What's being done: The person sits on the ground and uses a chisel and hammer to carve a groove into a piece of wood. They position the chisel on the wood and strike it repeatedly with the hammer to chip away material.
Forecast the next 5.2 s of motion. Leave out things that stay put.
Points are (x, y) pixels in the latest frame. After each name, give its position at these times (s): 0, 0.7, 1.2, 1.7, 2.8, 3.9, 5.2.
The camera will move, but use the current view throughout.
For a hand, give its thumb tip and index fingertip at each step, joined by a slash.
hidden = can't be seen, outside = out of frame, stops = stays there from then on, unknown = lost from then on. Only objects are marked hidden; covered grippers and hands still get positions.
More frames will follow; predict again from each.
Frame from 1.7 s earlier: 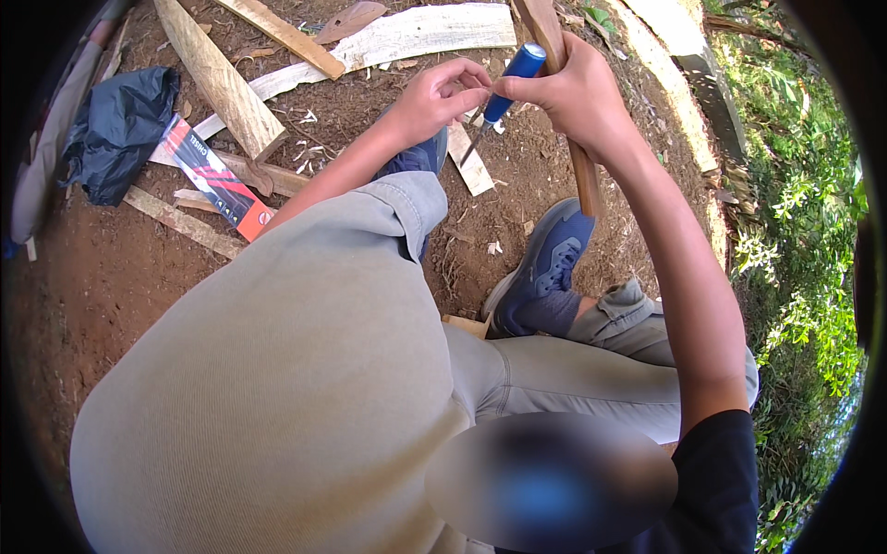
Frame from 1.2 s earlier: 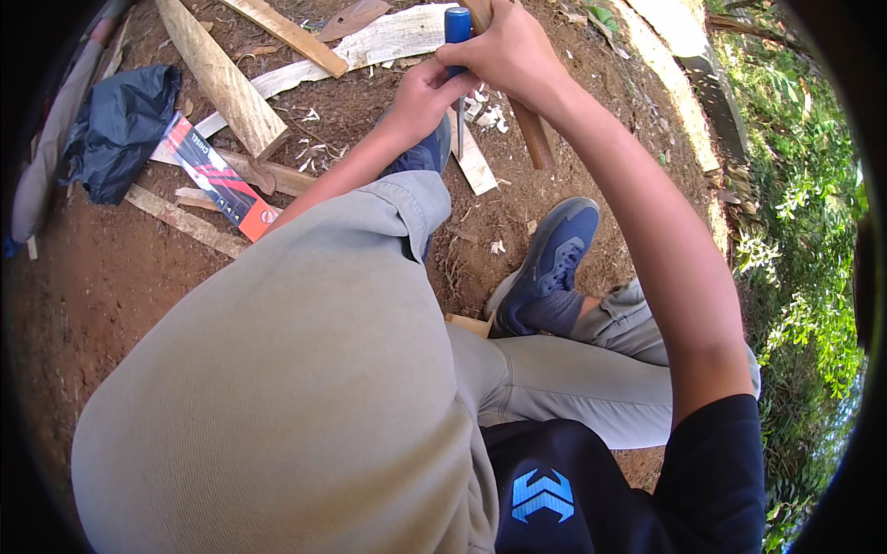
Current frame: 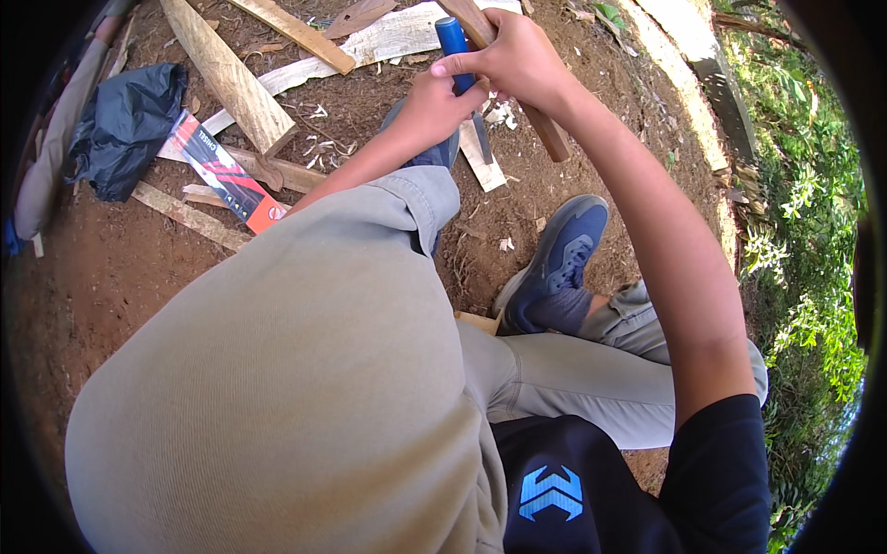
blue-handled chisel: (466, 80) (470, 85) (491, 85) (508, 93) (526, 103) (517, 100) (524, 104)
claw hammer with wooden handle: (503, 58) (502, 52) (529, 57) (551, 63) (663, 43) (642, 22) (656, 22)
left hand: (489, 84)/(484, 88) (488, 74)/(485, 84) (503, 88)/(496, 78) (525, 82)/(512, 62) (551, 88)/(546, 83) (547, 89)/(536, 82) (550, 101)/(538, 100)
right hand: (442, 65)/(468, 36) (443, 51)/(468, 28) (469, 44)/(492, 22) (492, 43)/(524, 40) (655, 46)/(666, 57) (621, 20)/(636, 27) (624, 20)/(636, 25)

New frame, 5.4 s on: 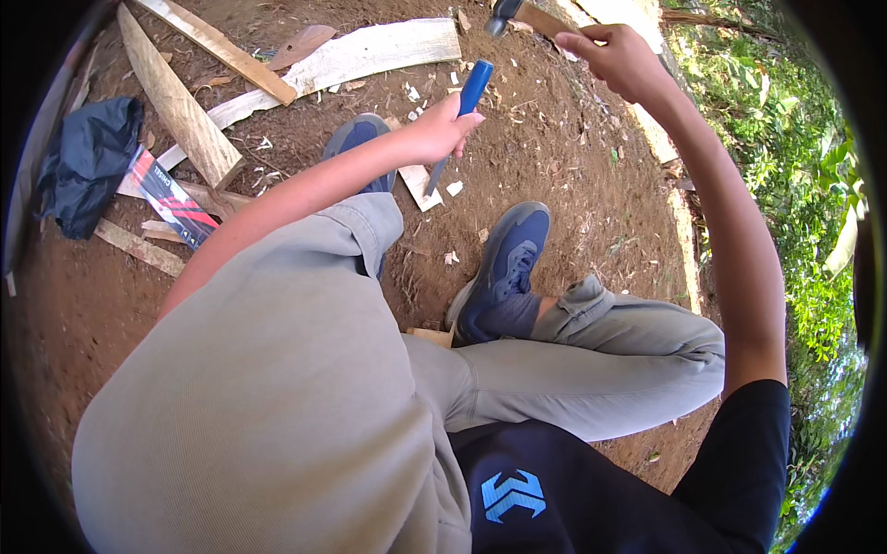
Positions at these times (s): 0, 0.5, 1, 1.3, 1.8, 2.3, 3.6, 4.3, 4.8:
blue-handled chisel: (460, 120) (459, 122) (464, 123) (461, 124) (462, 127) (462, 129) (441, 157) (443, 108) (407, 116)
claw hammer with wooden handle: (582, 44) (581, 54) (580, 63) (586, 50) (582, 61) (576, 73) (578, 73) (617, 141) (596, 130)
left hand: (483, 117)/(472, 118) (480, 119)/(469, 122) (476, 126)/(466, 129) (474, 130)/(464, 133) (471, 133)/(462, 139) (470, 139)/(462, 145) (475, 135)/(461, 140) (470, 84)/(466, 84) (421, 85)/(422, 87)
right hand: (553, 38)/(570, 42) (556, 43)/(577, 50) (554, 49)/(573, 57) (564, 46)/(580, 55) (562, 52)/(578, 60) (561, 68)/(574, 77) (561, 68)/(569, 75) (607, 135)/(604, 148) (583, 123)/(584, 139)

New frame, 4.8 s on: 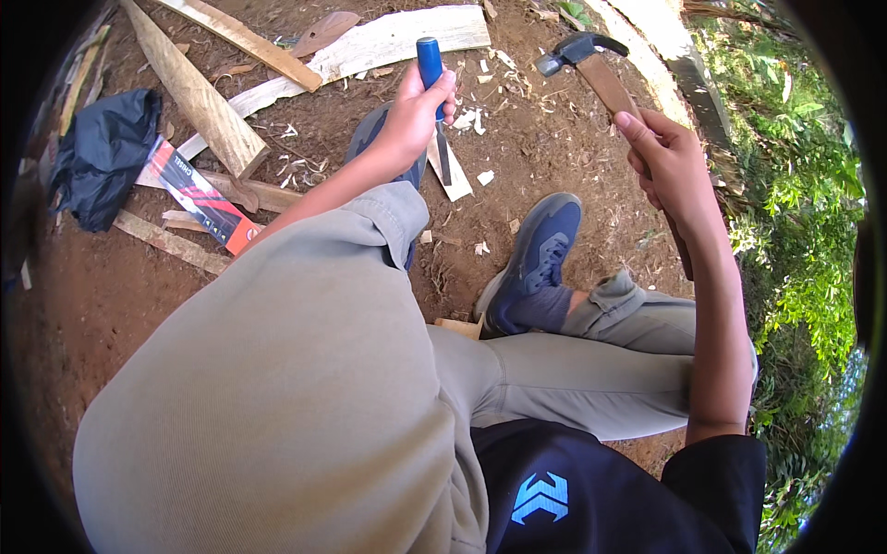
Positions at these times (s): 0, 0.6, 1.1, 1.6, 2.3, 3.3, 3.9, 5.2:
blue-handled chisel: (437, 104) (431, 109) (434, 104) (427, 109) (445, 111) (417, 109) (431, 105) (431, 110)
claw hammer with wooden handle: (631, 122) (608, 115) (409, 2) (454, 1) (409, 1) (632, 80) outside (393, 3)
left hand: (450, 72)/(451, 74) (444, 79)/(441, 79) (445, 79)/(439, 80) (441, 82)/(436, 83) (457, 92)/(451, 87) (417, 70)/(419, 71) (437, 69)/(434, 70) (441, 75)/(436, 73)
right hand: (618, 114)/(618, 130) (592, 110)/(593, 118) outside outside outside (616, 78)/(622, 83) outside outside

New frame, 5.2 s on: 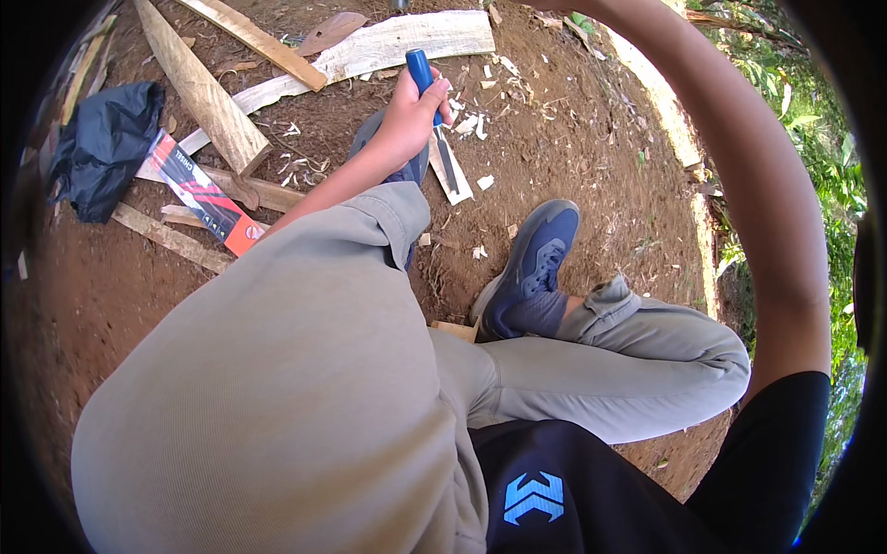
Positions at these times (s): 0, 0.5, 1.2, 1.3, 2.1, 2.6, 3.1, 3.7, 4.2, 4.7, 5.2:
blue-handled chisel: (434, 114) (445, 115) (426, 116) (423, 116) (416, 104) (417, 106) (416, 108) (419, 106) (422, 111) (419, 112) (428, 108)
claw hammer with wooden handle: (401, 6) (473, 4) (589, 23) (611, 47) (641, 123) (621, 116) (519, 5) outside outside (491, 8) (530, 24)
left hand: (444, 79)/(439, 77) (458, 84)/(455, 81) (437, 74)/(427, 74) (428, 73)/(419, 73) (399, 53)/(405, 57) (405, 57)/(410, 63) (411, 67)/(406, 69) (417, 65)/(408, 68) (407, 63)/(411, 70) (404, 70)/(405, 71) (419, 70)/(422, 68)
right hand: outside outside (574, 28)/(590, 41) (596, 49)/(609, 61) (627, 118)/(626, 135) (603, 110)/(609, 115) (519, 13)/(525, 16) outside outside (518, 11)/(534, 21) (531, 24)/(538, 37)

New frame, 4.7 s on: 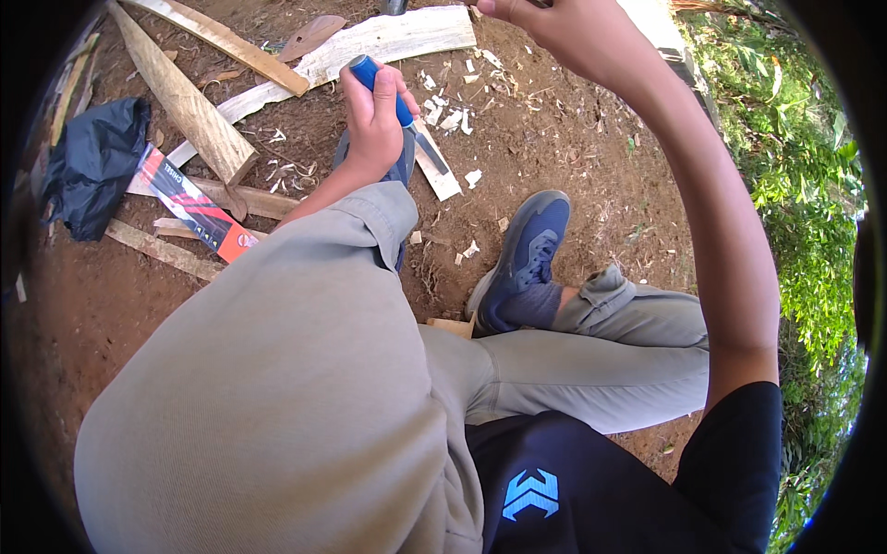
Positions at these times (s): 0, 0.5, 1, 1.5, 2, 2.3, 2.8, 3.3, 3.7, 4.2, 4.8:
blue-handled chisel: (401, 111) (410, 107) (436, 101) (427, 98) (429, 100) (429, 98) (423, 94) (416, 108) (409, 96) (415, 103) (414, 112)
claw hammer with wooden handle: (464, 3) (506, 16) (519, 122) (479, 128) (479, 135) (479, 136) (473, 131) (473, 143) (471, 126) (468, 130) (474, 148)
left hand: (383, 70)/(385, 71) (398, 69)/(401, 67) (465, 61)/(449, 61) (442, 54)/(427, 55) (450, 61)/(431, 64) (450, 55)/(432, 58) (434, 44)/(420, 51) (416, 55)/(405, 64) (408, 41)/(398, 48) (420, 53)/(408, 56) (416, 59)/(403, 67)
right hand: (492, 3)/(510, 13) (506, 16)/(515, 29) (469, 141)/(495, 119) (444, 148)/(457, 119) (443, 150)/(457, 125) (444, 153)/(457, 125) (441, 150)/(454, 121) (440, 159)/(452, 129) (435, 144)/(448, 114) (438, 149)/(450, 124) (446, 163)/(456, 137)

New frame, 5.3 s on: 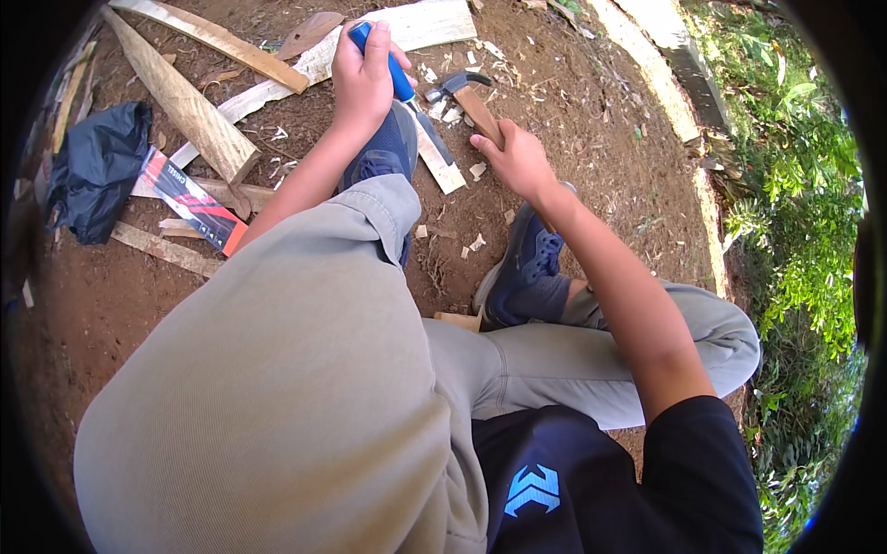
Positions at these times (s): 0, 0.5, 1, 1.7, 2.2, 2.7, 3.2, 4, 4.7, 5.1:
blue-handled chisel: (401, 87) (418, 69) (432, 80) (423, 82) (428, 80) (429, 82) (417, 83) (413, 78) (419, 81) (422, 76)
left hand: (381, 24)/(386, 34) (396, 12)/(403, 24) (412, 24)/(419, 30) (394, 25)/(411, 40) (404, 15)/(420, 27) (410, 28)/(426, 38) (392, 26)/(407, 43) (383, 22)/(401, 37) (389, 35)/(393, 33) (394, 37)/(391, 31)
right hand: (476, 136)/(500, 135) (410, 77)/(401, 69) (413, 65)/(405, 52) (406, 68)/(406, 51) (409, 62)/(400, 56) (409, 78)/(405, 59) (399, 74)/(395, 58) (393, 72)/(390, 67) (401, 70)/(395, 52) (407, 69)/(398, 76)

